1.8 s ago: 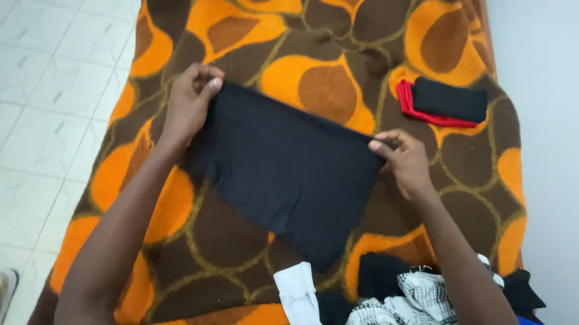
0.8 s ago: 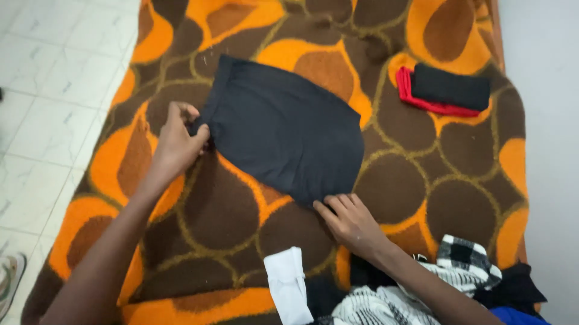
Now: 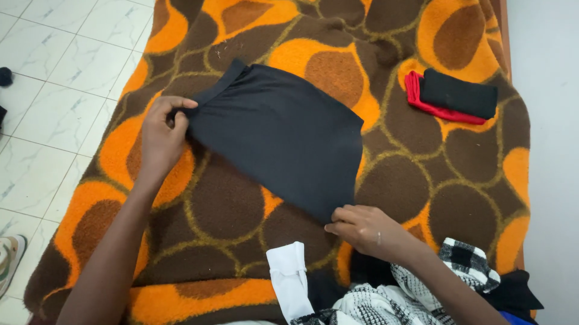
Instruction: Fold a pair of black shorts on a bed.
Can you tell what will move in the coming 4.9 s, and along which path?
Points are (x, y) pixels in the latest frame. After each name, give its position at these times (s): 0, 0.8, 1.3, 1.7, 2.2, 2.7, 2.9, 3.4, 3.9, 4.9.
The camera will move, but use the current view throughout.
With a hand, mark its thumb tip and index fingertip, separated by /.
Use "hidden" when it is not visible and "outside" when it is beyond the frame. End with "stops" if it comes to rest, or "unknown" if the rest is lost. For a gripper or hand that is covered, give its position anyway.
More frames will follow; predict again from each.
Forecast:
black shorts: (279, 137) (282, 150) (275, 145) (272, 143) (273, 145) (273, 145) (273, 145) (275, 145) (277, 134) (286, 157)
left hand: (182, 113)/(191, 108) (211, 121)/(222, 114) (255, 102)/(252, 73) (235, 67)/(228, 67) (257, 124)/(257, 106) (237, 150)/(221, 105) (221, 156)/(209, 111) (206, 165)/(232, 137) (167, 118)/(177, 102) (263, 120)/(263, 117)
right hand: (340, 232)/(329, 228) (325, 196)/(326, 185) (339, 116)/(347, 119) (345, 112)/(347, 111) (289, 130)/(288, 110) (300, 140)/(319, 101) (315, 138)/(336, 102) (292, 223)/(285, 192) (385, 183)/(368, 154) (372, 118)/(374, 109)

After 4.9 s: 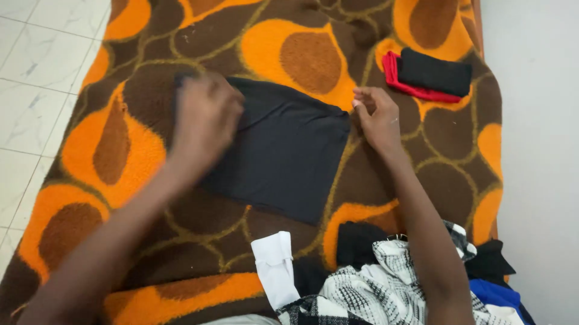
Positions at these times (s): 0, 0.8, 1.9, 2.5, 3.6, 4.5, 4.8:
left hand: (240, 111)/(240, 108) (321, 189)/(309, 188) (324, 175)/(324, 170) (323, 217)/(334, 196) (262, 211)/(265, 199) (261, 208)/(261, 203) (262, 216)/(262, 208)
right hand: (354, 104)/(355, 95) (347, 139)/(342, 134) (353, 138)/(349, 132) (359, 140)/(353, 135) (312, 221)/(317, 204) (325, 223)/(319, 220) (322, 231)/(317, 229)

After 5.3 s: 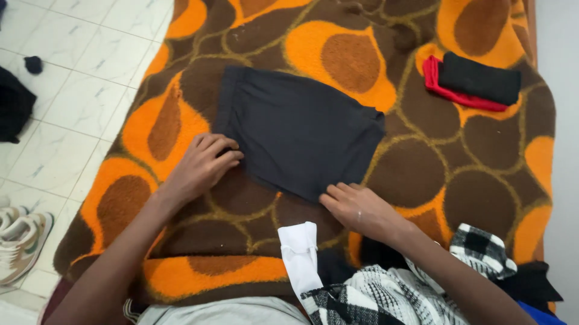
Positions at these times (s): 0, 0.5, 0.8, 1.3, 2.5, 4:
black shorts: (299, 131) (300, 133) (298, 133) (297, 127) (298, 125) (289, 124)
left hand: (235, 165)/(239, 157) (218, 159)/(223, 149) (223, 157)/(230, 144) (238, 172)/(247, 161) (226, 149)/(244, 133) (247, 46)/(245, 31)
right hand: (333, 211)/(331, 203) (335, 213)/(340, 213) (323, 218)/(333, 212) (310, 213)/(320, 205) (348, 190)/(331, 167) (366, 93)/(367, 91)

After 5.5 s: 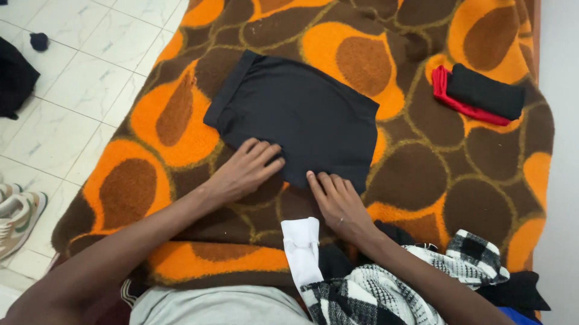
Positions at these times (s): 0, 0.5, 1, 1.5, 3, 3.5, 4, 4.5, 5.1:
black shorts: (294, 117) (293, 109) (295, 110) (295, 120) (295, 120) (298, 120) (315, 118) stops
left hand: (264, 176)/(280, 160) (237, 140)/(244, 134) (245, 128)/(245, 121) (284, 157)/(292, 133) (219, 146)/(233, 146) (237, 106)/(235, 92) (279, 134)/(283, 100) (271, 127)/(271, 103) (263, 112)/(256, 100)
right hand: (325, 198)/(311, 172) (346, 176)/(343, 168) (354, 157)/(353, 143) (369, 146)/(368, 136) (263, 107)/(280, 82) (276, 78)/(290, 65) (307, 58)/(310, 49) (289, 65)/(292, 45) (298, 78)/(297, 58)

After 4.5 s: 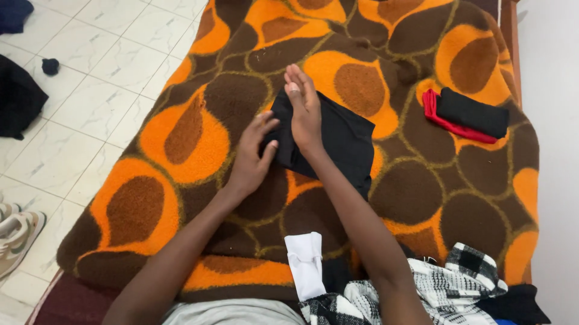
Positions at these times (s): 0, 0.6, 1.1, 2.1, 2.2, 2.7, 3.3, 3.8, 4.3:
black shorts: (326, 140) (325, 140) (318, 139) (316, 137) (313, 138) (314, 136) (313, 136) (310, 136) (316, 136)
left hand: (277, 145)/(278, 121) (269, 130)/(262, 119) (268, 160)/(270, 142) (263, 142)/(260, 134) (264, 143)/(260, 134) (268, 147)/(266, 134) (273, 147)/(266, 127) (273, 149)/(270, 134) (264, 161)/(275, 153)
right hand: (295, 86)/(298, 68) (304, 100)/(302, 81) (279, 172)/(273, 145) (286, 143)/(292, 131) (282, 144)/(286, 126) (283, 138)/(273, 117) (278, 141)/(276, 118) (288, 148)/(281, 134) (300, 163)/(292, 151)

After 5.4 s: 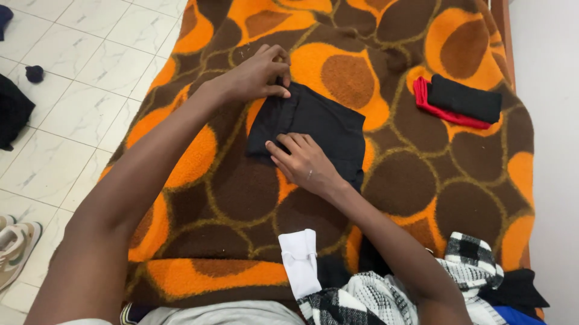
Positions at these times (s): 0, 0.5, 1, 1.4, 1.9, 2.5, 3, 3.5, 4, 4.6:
left hand: (287, 99)/(284, 84) (297, 97)/(287, 81) (295, 101)/(299, 87) (295, 95)/(296, 89) (296, 98)/(290, 86) (350, 109)/(343, 100) (358, 107)/(347, 99) (363, 103)/(357, 95) (246, 111)/(243, 105) (276, 140)/(267, 118)
right hand: (274, 159)/(269, 143) (274, 160)/(268, 143) (272, 160)/(269, 144) (269, 160)/(268, 142) (267, 162)/(267, 144) (268, 161)/(267, 144) (269, 160)/(267, 146) (268, 162)/(266, 146) (268, 143)/(271, 121) (305, 99)/(311, 85)

